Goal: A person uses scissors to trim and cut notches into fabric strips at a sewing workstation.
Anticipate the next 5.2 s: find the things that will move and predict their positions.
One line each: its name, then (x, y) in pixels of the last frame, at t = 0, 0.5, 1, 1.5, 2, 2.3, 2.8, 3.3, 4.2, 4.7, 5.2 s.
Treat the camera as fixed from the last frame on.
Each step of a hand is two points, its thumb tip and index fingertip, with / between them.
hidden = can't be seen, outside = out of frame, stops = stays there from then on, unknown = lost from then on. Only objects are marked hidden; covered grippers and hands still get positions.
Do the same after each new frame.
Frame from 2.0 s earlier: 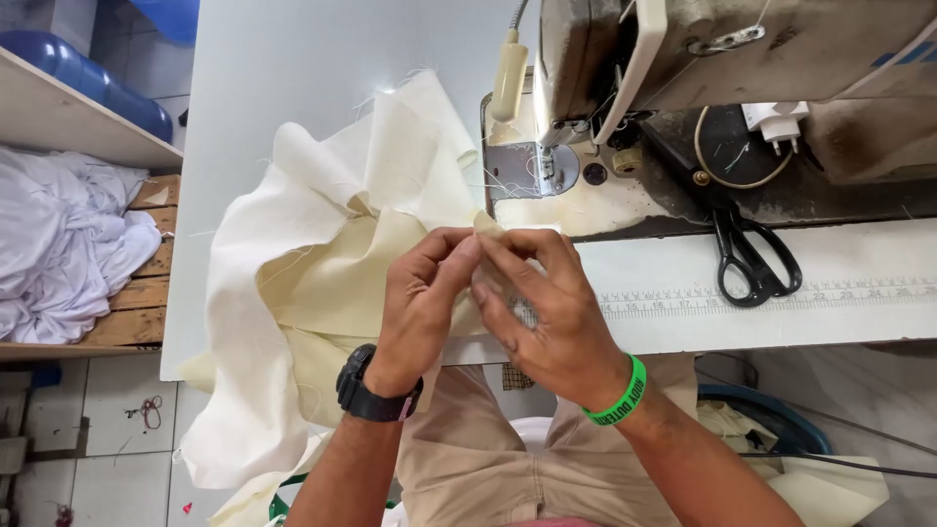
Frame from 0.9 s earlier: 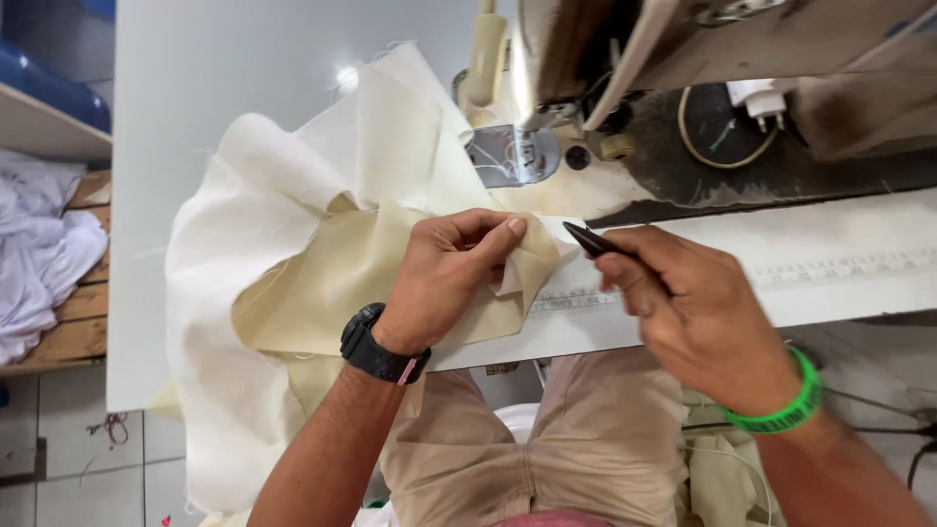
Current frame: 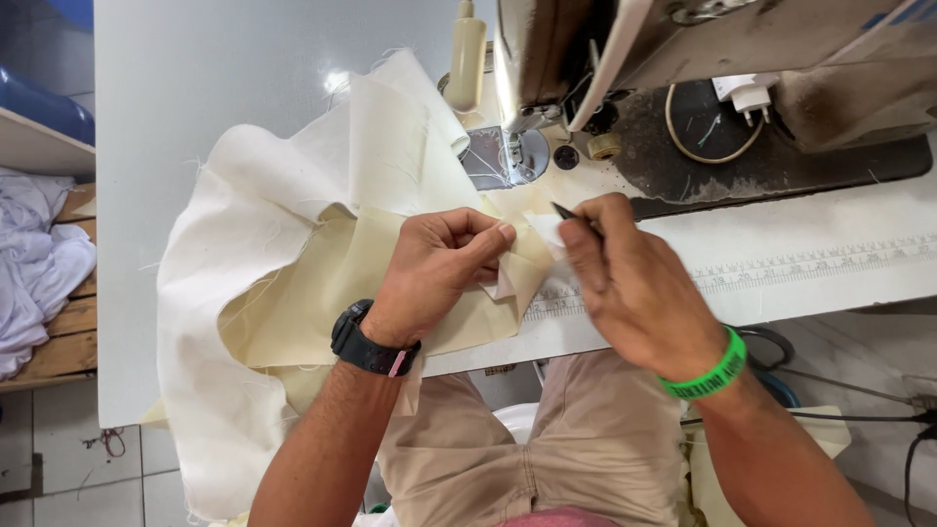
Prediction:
black tailor scissors: (591, 228) (594, 270) (596, 269) (602, 270) (594, 269) (584, 268) (593, 271) (604, 269) (598, 271) (619, 270) (597, 273)
right hand: (566, 235)/(583, 231) (541, 258)/(536, 228) (540, 257)/(534, 228) (545, 260)/(530, 235) (537, 255)/(531, 233) (529, 251)/(524, 231) (533, 255)/(524, 229) (541, 256)/(532, 232) (535, 254)/(531, 231) (556, 252)/(555, 228) (536, 256)/(527, 225)

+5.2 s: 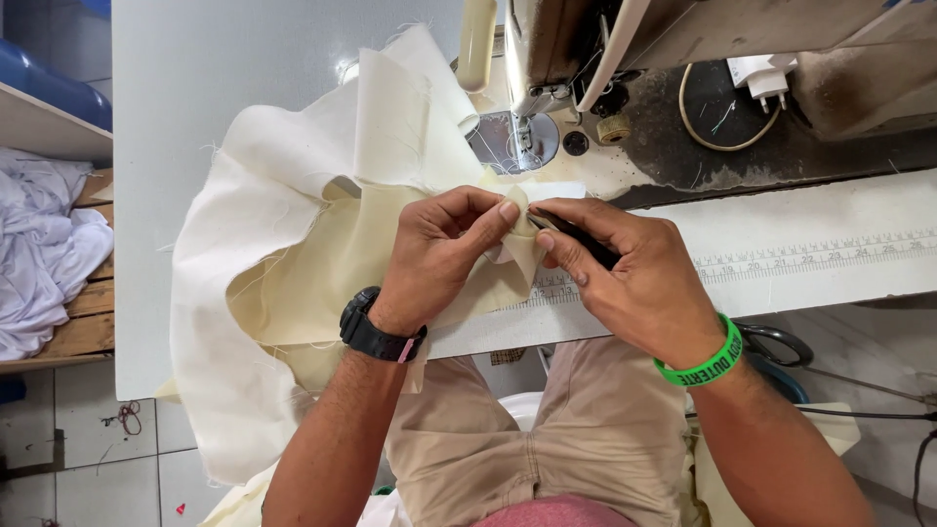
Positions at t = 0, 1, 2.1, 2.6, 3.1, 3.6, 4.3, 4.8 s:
black tailor scissors: (602, 255) (608, 259) (605, 264) (583, 260) (602, 272) stops
left hand: (511, 208)/(518, 219) (517, 218)/(519, 232) (518, 219)/(514, 244) (514, 209)/(503, 238) (517, 221)/(505, 246) (520, 222)/(513, 249) (526, 234)/(518, 245) (525, 235)/(516, 249)
right hand: (541, 239)/(534, 209) (547, 246)/(536, 215) (544, 251)/(537, 224) (535, 241)/(532, 219) (541, 256)/(535, 228) stops

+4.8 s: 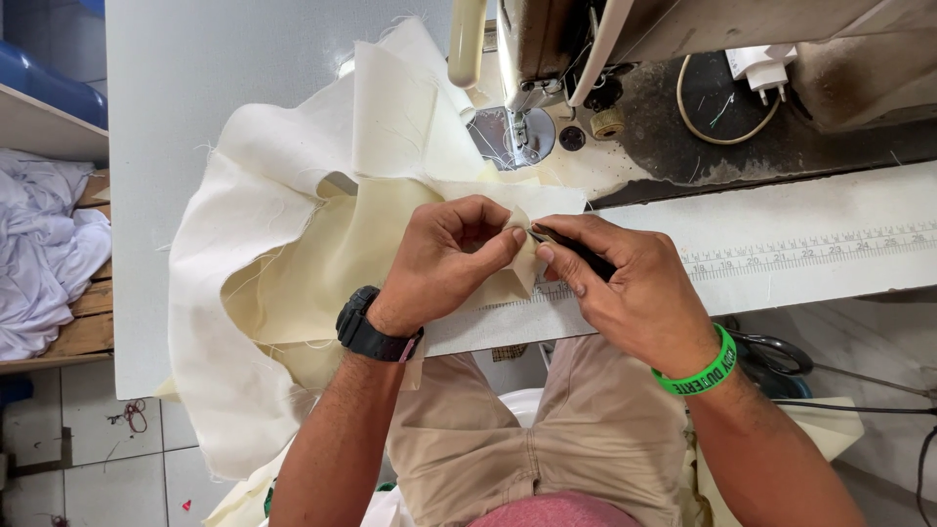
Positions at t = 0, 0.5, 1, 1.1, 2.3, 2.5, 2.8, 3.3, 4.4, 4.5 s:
black tailor scissors: (600, 265) (593, 259) (611, 258) (613, 263) (598, 264) (599, 263) (623, 261) (615, 252) (593, 289) (596, 284)
left hand: (521, 232)/(511, 246) (518, 216)/(527, 229) (512, 207)/(521, 224) (513, 207)/(522, 224) (530, 235)/(527, 211) (515, 221)/(506, 193) (512, 207)/(517, 197) (529, 221)/(533, 197) (515, 213)/(522, 186) (514, 213)/(521, 186)
right hand: (544, 252)/(537, 228) (544, 236)/(531, 213) (563, 232)/(555, 200) (560, 238)/(554, 208) (530, 258)/(537, 255) (563, 237)/(568, 242) (580, 223)/(575, 251) (558, 222)/(556, 222) (539, 258)/(530, 246) (543, 251)/(534, 240)

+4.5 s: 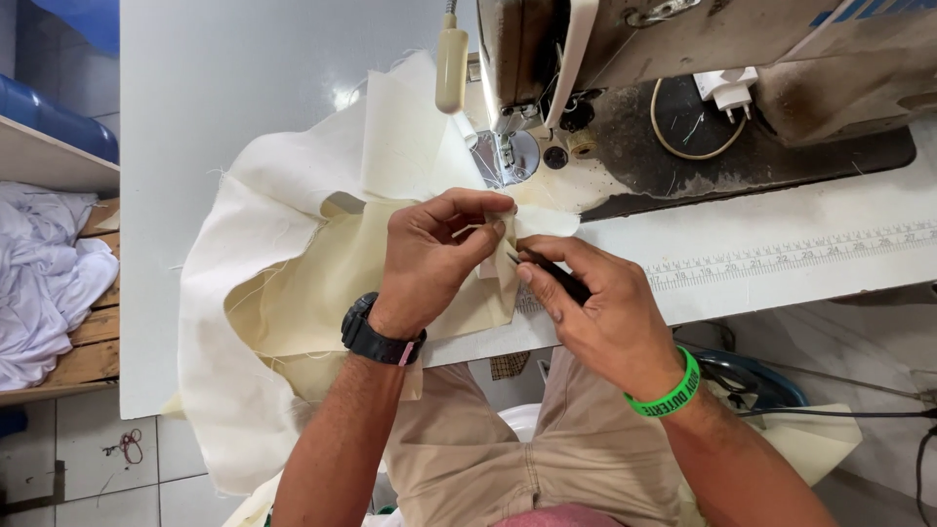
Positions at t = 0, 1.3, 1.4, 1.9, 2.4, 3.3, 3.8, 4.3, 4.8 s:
black tailor scissors: (578, 291) (589, 274) (590, 275) (586, 272) (630, 264) (597, 286) (614, 271) (614, 276) (628, 271)
pale yellow fabric strip: (337, 272) (336, 273) (336, 273) (337, 273) (340, 274) (341, 276) (342, 275) (354, 285) (356, 290)
left hand: (502, 228)/(507, 203) (511, 247)/(529, 210) (512, 248)/(530, 210) (517, 248)/(529, 209) (514, 252)/(523, 199) (522, 251)/(521, 195) (521, 251)/(519, 193) (550, 280)/(525, 223) (529, 253)/(521, 250)
right hand: (528, 262)/(520, 252) (541, 249)/(529, 237) (542, 248)/(530, 239) (538, 250)/(531, 236) (584, 230)/(581, 214) (548, 256)/(534, 246) (570, 238)/(563, 222) (552, 253)/(552, 264) (580, 243)/(583, 256)

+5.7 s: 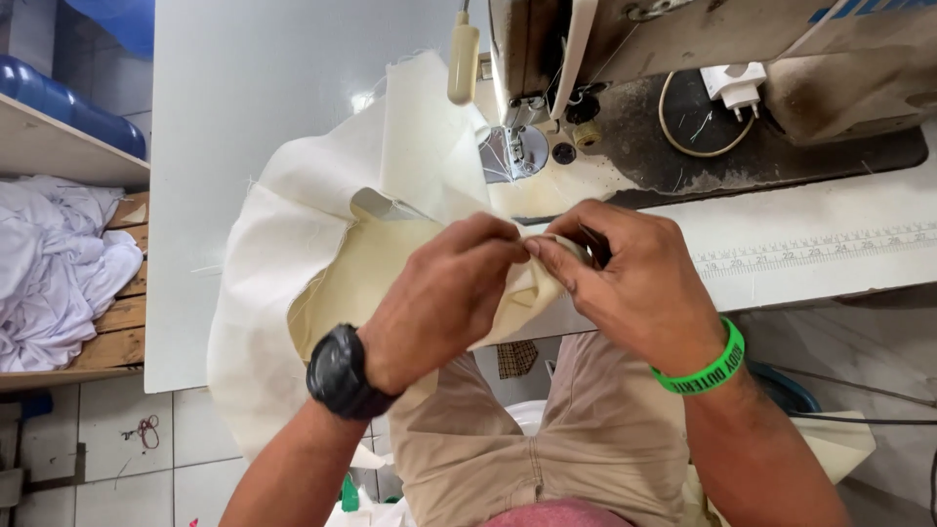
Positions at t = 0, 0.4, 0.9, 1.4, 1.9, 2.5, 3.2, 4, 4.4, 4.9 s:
black tailor scissors: (600, 258) (636, 243) (650, 289) (654, 314) (617, 349) (620, 355) (625, 355) (628, 349) (637, 353) (641, 351)
white fabric strip: (300, 205) (297, 219) (325, 119) (314, 190) (336, 197) stops
pale yellow fabric strip: (373, 271) (434, 311) (254, 235) (424, 335) (441, 348) (384, 301) stops
left hand: (506, 266)/(529, 258) (507, 258)/(518, 251) (362, 111)/(376, 105) (520, 236)/(541, 223) (537, 260)/(547, 244) (552, 279)/(571, 260) (562, 266)/(589, 252) (552, 272)/(584, 241) (558, 275)/(591, 246) (555, 278)/(597, 239)
right hand: (535, 246)/(550, 253) (590, 200)/(583, 190) (602, 272)/(592, 222) (662, 337)/(621, 277) (582, 307)/(591, 313) (575, 306)/(590, 306) (581, 291)/(591, 291) (582, 291)/(589, 290) (587, 293)/(597, 293) (592, 293)/(604, 295)

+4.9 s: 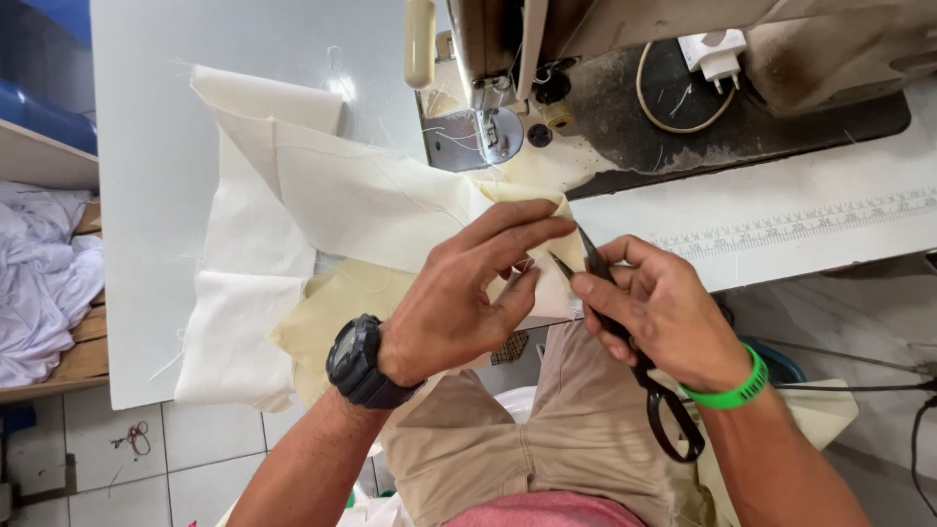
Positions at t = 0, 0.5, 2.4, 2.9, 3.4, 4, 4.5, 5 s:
black tailor scissors: (624, 337) (730, 249) (703, 198) stops
white fabric strip: (286, 187) (279, 199) (529, 366) (555, 357) (595, 472) (535, 478) (536, 521) (638, 490)
pale yellow fabric strip: (359, 296) (355, 297) (402, 265) stops
left hand: (530, 267)/(571, 225) (484, 242)/(522, 174) (315, 364)/(310, 348) (270, 312)/(166, 314) (392, 514)/(398, 508) (390, 460)/(375, 457) (403, 510)/(393, 502) outside/(585, 519)
right hand: (572, 280)/(584, 280) (664, 232)/(649, 188) unknown

